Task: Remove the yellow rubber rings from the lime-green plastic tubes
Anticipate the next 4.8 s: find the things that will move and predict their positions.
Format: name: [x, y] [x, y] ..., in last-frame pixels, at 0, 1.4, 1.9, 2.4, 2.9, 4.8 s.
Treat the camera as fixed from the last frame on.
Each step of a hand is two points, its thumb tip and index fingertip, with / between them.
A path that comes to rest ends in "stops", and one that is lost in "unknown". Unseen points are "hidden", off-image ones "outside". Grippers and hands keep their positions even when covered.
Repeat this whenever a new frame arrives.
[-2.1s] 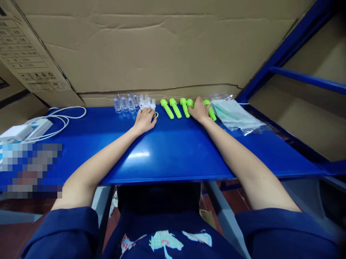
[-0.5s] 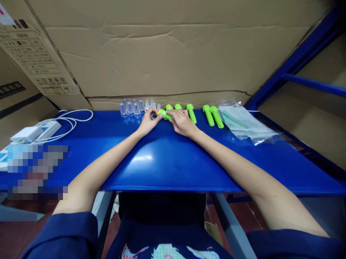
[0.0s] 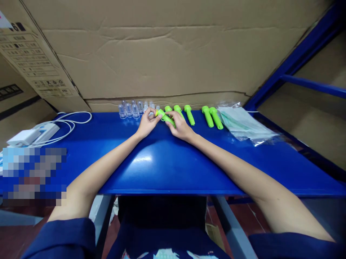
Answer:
lime-green plastic tube: [167, 119] [162, 133] [153, 134] stops
yellow rubber ring: [157, 113] [163, 117] [163, 121] [164, 119] [164, 121] hidden
left hand: [164, 116]/[155, 115] [166, 123]/[160, 117] [166, 127]/[161, 121] [167, 121]/[161, 119] [167, 112]/[164, 121] [164, 111]/[164, 118]
right hand: [167, 122]/[164, 115] [162, 122]/[162, 113] [164, 125]/[166, 122] [163, 123]/[167, 122] [162, 122]/[166, 122] [159, 117]/[165, 121]

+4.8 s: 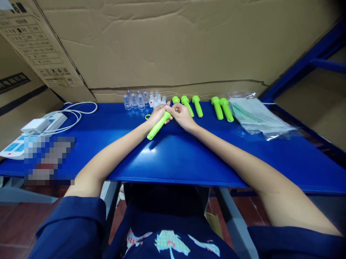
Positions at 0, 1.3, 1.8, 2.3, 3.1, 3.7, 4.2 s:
lime-green plastic tube: [159, 126] [161, 127] [160, 124] [158, 124] [167, 121] stops
left hand: [170, 103]/[170, 109] [173, 103]/[169, 112] [169, 98]/[165, 107] [163, 101]/[158, 107] [163, 101]/[162, 103] [165, 101]/[172, 100] [168, 101]/[171, 102]

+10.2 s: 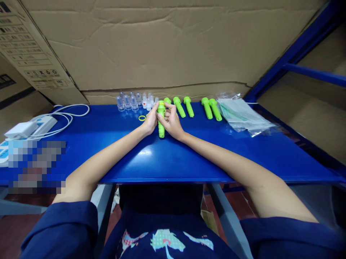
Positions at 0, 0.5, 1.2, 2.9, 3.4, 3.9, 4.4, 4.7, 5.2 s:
right hand: [158, 116]/[161, 104] [158, 116]/[162, 105] [159, 117]/[164, 108] [156, 115]/[161, 106] [155, 117]/[161, 103] [154, 118]/[161, 106] [157, 112]/[164, 112] stops

